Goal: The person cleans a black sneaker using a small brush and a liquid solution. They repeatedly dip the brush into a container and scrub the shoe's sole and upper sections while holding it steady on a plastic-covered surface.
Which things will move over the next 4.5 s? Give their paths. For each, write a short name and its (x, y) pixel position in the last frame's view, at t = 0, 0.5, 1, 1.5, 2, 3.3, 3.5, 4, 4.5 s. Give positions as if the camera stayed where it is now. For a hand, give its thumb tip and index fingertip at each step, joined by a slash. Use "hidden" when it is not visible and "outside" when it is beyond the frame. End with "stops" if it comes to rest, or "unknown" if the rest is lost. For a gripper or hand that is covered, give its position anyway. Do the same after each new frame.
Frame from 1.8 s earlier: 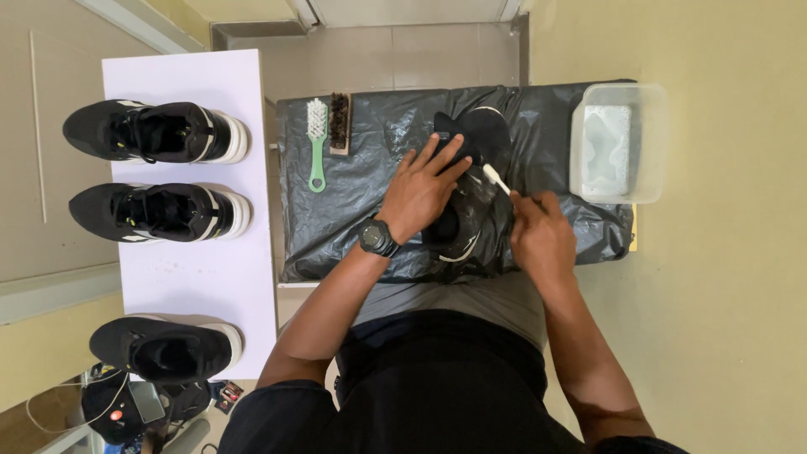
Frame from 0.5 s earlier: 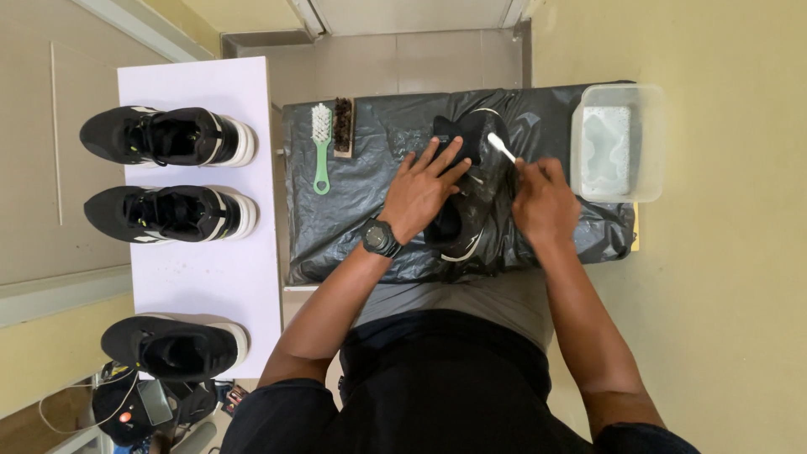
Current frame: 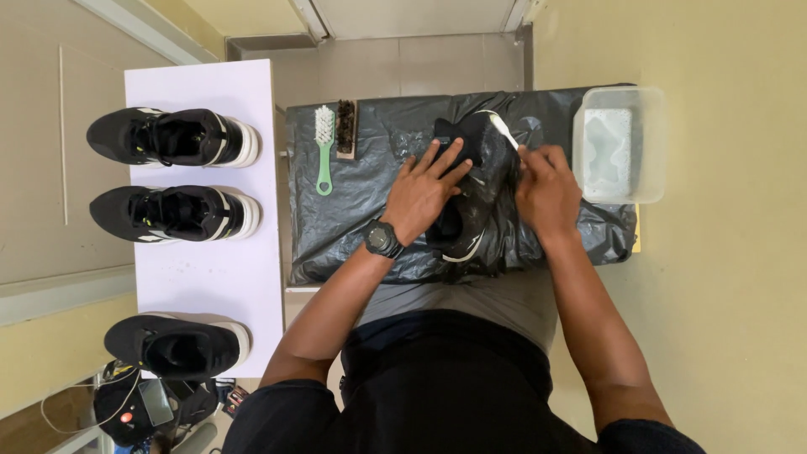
white and yellow toothbrush: (514, 144) (505, 202) (507, 146) (500, 179) (503, 176) (496, 155) (500, 140) (497, 172) (505, 139)
right hand: (527, 165)/(519, 154) (518, 220)/(510, 208) (516, 163)/(510, 150) (512, 196)/(500, 183) (514, 192)/(506, 180) (510, 168)/(499, 158) (514, 157)/(503, 143) (508, 187)/(498, 176) (517, 159)/(511, 146)

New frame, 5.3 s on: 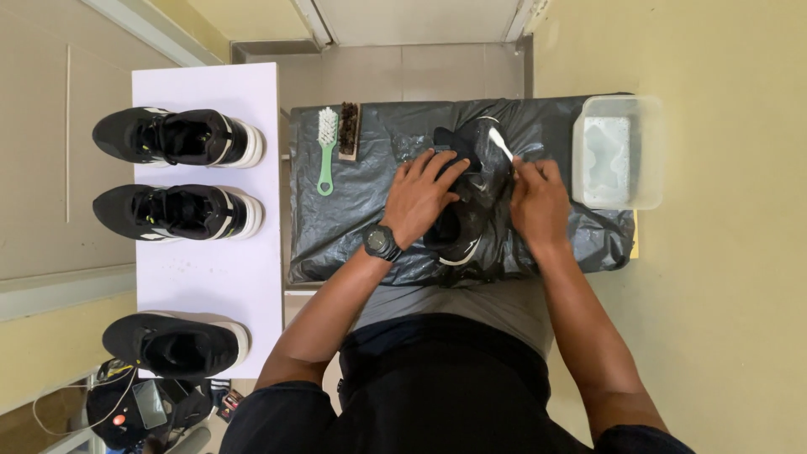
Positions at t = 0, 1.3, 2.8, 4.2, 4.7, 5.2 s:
white and yellow toothbrush: (511, 158) (513, 165) (514, 168) (504, 235) (509, 212) (487, 255)
left hand: (458, 197)/(468, 161) (459, 196)/(466, 162) (461, 168)/(465, 160) (456, 194)/(467, 159) stops
right hand: (521, 175)/(515, 162) (523, 183)/(517, 172) (527, 188)/(521, 176) (519, 252)/(508, 244) (522, 233)/(512, 222) (496, 266)/(490, 265)

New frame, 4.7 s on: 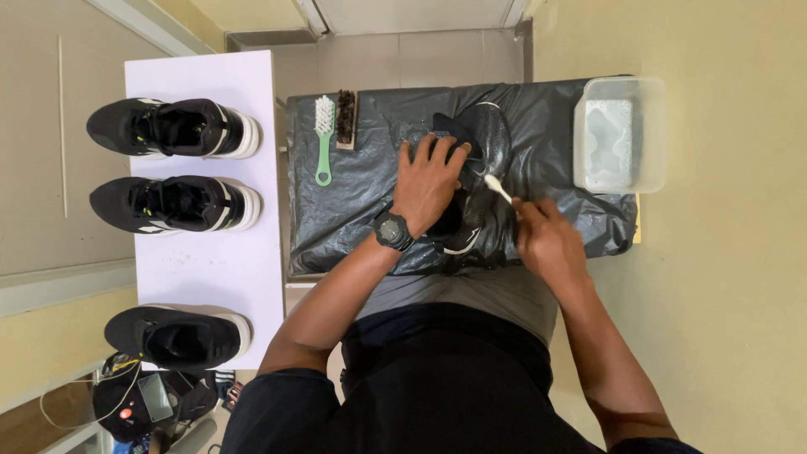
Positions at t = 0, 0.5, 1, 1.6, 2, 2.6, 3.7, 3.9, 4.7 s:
white and yellow toothbrush: (509, 199) (488, 242) (513, 217) (495, 249) (604, 197) (622, 225) (526, 206) (531, 157) (515, 183)
right hand: (523, 220)/(513, 209) (497, 254)/(491, 252) (522, 231)/(516, 227) (503, 261)/(499, 259) (605, 215)/(607, 200) (629, 252)/(631, 230) (528, 223)/(525, 206) (536, 174)/(530, 156) (525, 202)/(518, 187)

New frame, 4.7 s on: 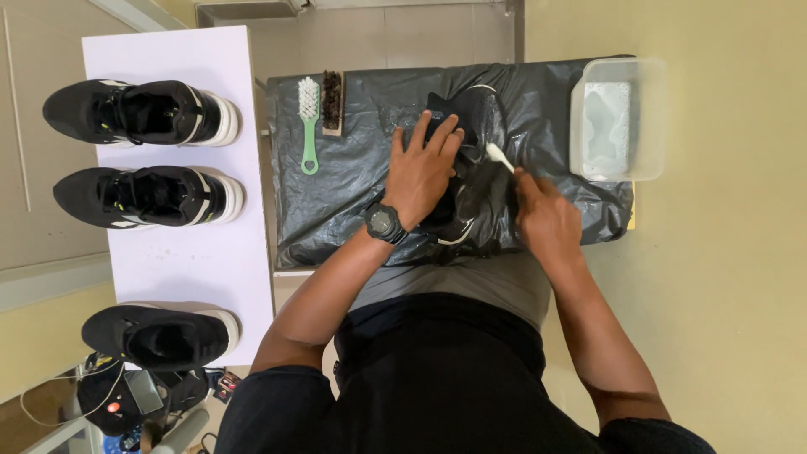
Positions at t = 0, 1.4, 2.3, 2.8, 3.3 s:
white and yellow toothbrush: (512, 170) (497, 235) (588, 198) (530, 206) (519, 130)
right hand: (522, 190)/(515, 174) (505, 249)/(497, 245) (599, 227)/(592, 206) (533, 223)/(531, 204) (528, 154)/(523, 127)

